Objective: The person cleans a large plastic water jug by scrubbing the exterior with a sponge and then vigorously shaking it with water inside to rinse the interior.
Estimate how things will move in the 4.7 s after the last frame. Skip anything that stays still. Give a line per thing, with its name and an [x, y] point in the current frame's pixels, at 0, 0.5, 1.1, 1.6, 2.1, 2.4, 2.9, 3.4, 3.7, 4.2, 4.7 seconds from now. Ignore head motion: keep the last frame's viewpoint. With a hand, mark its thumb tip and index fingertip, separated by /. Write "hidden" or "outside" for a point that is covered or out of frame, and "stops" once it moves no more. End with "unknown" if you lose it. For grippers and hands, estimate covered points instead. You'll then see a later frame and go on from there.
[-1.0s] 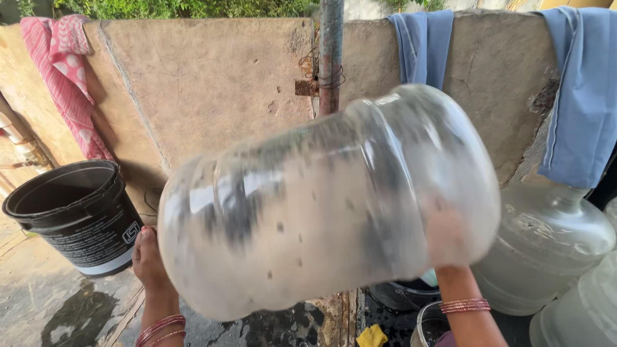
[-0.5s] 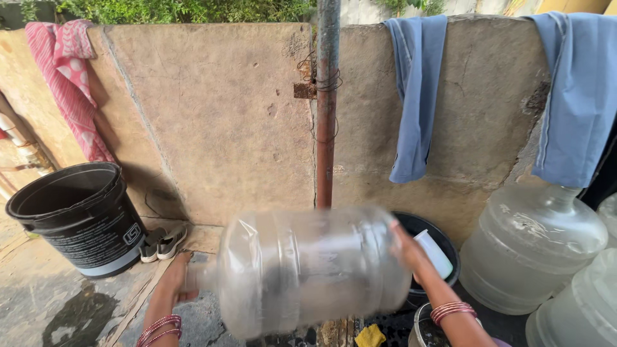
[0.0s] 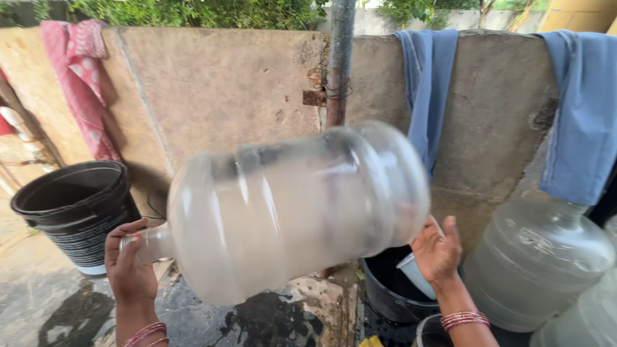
large clear plastic water jug: [294, 214] [310, 235] [305, 224] [316, 221] [303, 284] [307, 216] [321, 257] [306, 223] [315, 226] [312, 291] [295, 203]
left hand: [142, 238]/[146, 230] [166, 242]/[177, 242] [156, 250]/[162, 241] [165, 236]/[172, 237] [196, 263]/[191, 277] [160, 238]/[155, 224] [196, 242]/[200, 259] [165, 245]/[167, 238] [153, 236]/[154, 237] [193, 270]/[197, 283] [137, 240]/[143, 238]
right hand: [447, 217]/[410, 211] [444, 221]/[408, 215] [442, 221]/[414, 208] [456, 215]/[418, 203] [387, 243]/[397, 257] [459, 218]/[418, 205] [425, 222]/[406, 230] [421, 225]/[410, 218] [463, 221]/[434, 200] [388, 239]/[393, 250] [433, 222]/[412, 206]

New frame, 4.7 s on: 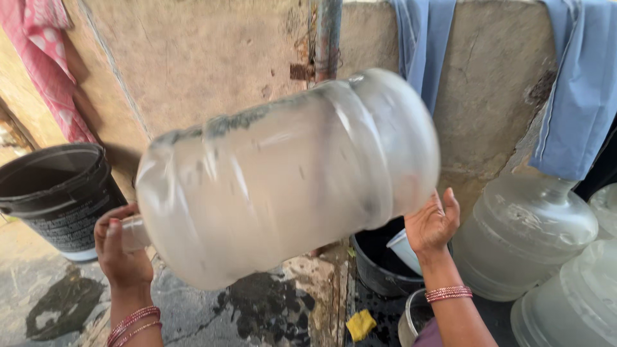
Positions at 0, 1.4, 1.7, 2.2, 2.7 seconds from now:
large clear plastic water jug: [287, 179] [312, 196] [308, 248] [306, 190] [309, 207]
left hand: [121, 221]/[127, 219] [133, 214]/[147, 216] [167, 225]/[183, 238] [129, 218]/[147, 216] [148, 218]/[174, 224]
right hand: [431, 195]/[409, 180] [445, 193]/[420, 180] [404, 204]/[391, 211] [472, 191]/[432, 182] [443, 202]/[415, 194]

